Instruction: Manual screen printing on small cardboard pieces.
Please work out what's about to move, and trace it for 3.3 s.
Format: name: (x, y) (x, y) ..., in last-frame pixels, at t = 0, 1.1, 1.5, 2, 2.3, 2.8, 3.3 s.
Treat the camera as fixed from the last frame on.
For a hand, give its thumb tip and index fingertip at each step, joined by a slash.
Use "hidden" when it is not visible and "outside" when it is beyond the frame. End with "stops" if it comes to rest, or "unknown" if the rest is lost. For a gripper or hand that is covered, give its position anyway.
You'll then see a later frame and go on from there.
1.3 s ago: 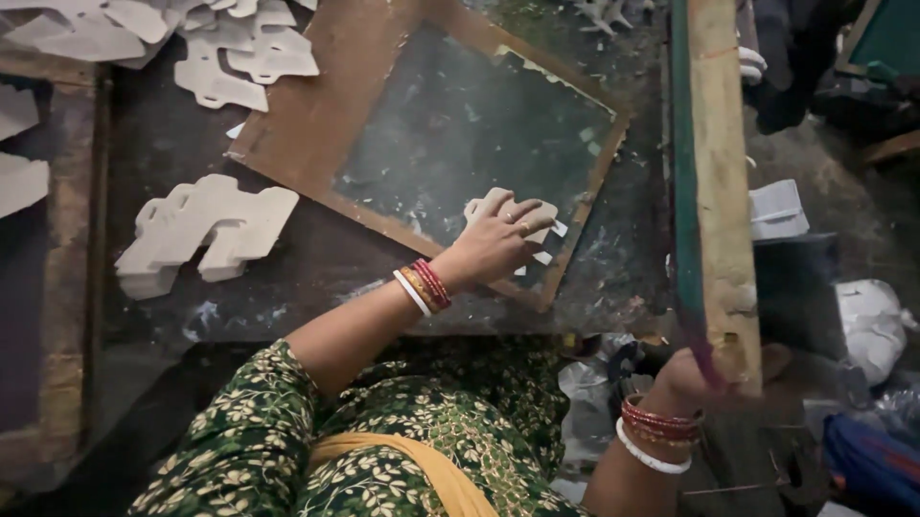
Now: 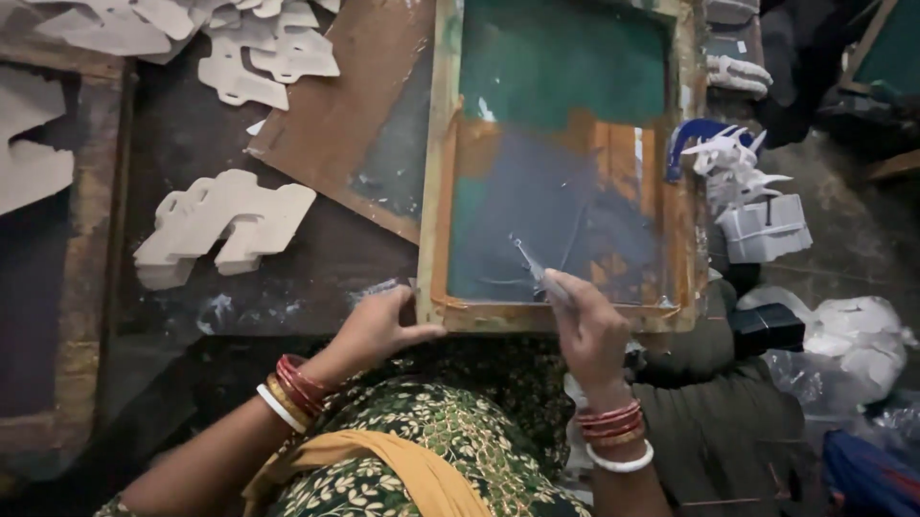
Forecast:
wooden screen printing frame with green mesh: (563, 161) (595, 161) (705, 185) (712, 174) (704, 165) (621, 118) (551, 170)
flat dark squeegee: (542, 276) (633, 281) (788, 301) (801, 298) (792, 289) (671, 274) (633, 230)
left hand: (443, 329)/(425, 304) (491, 422)/(515, 355) (468, 221)/(465, 219) (487, 200)/(481, 198) (483, 199)/(482, 195) (419, 229)/(414, 213) (451, 334)/(415, 318)
right hand: (555, 292)/(556, 271) (622, 326)/(636, 309) (765, 350)/(780, 336) (735, 342)/(786, 341) (723, 322)/(780, 336) (687, 306)/(685, 291) (671, 206)/(694, 182)

